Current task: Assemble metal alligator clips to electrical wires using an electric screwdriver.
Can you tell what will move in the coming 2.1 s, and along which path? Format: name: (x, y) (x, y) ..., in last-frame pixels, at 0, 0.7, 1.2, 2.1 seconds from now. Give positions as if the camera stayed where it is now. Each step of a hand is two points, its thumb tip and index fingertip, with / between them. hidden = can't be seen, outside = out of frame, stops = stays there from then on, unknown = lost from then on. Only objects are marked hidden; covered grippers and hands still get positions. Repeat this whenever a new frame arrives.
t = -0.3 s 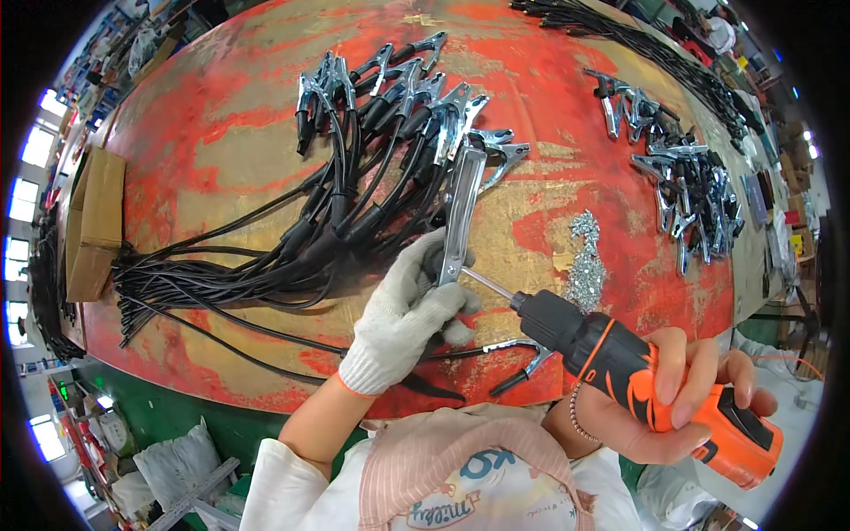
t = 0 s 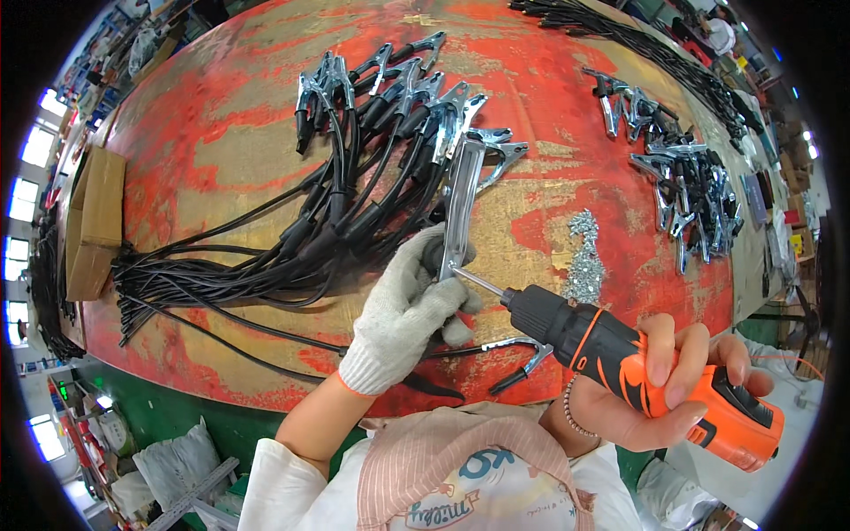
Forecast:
orange and black electric screwdriver: (635, 369) (634, 373) (550, 255) (680, 327)
metal alligator clip with black cable: (460, 208) (473, 208) (547, 193) (456, 114)
left hand: (461, 283)/(446, 238) (471, 276)/(463, 239) (470, 269)/(451, 209) (489, 353)/(482, 337)
right hand: (680, 419)/(764, 380) (634, 407)/(748, 402) (490, 268)/(525, 209) (705, 309)/(726, 292)

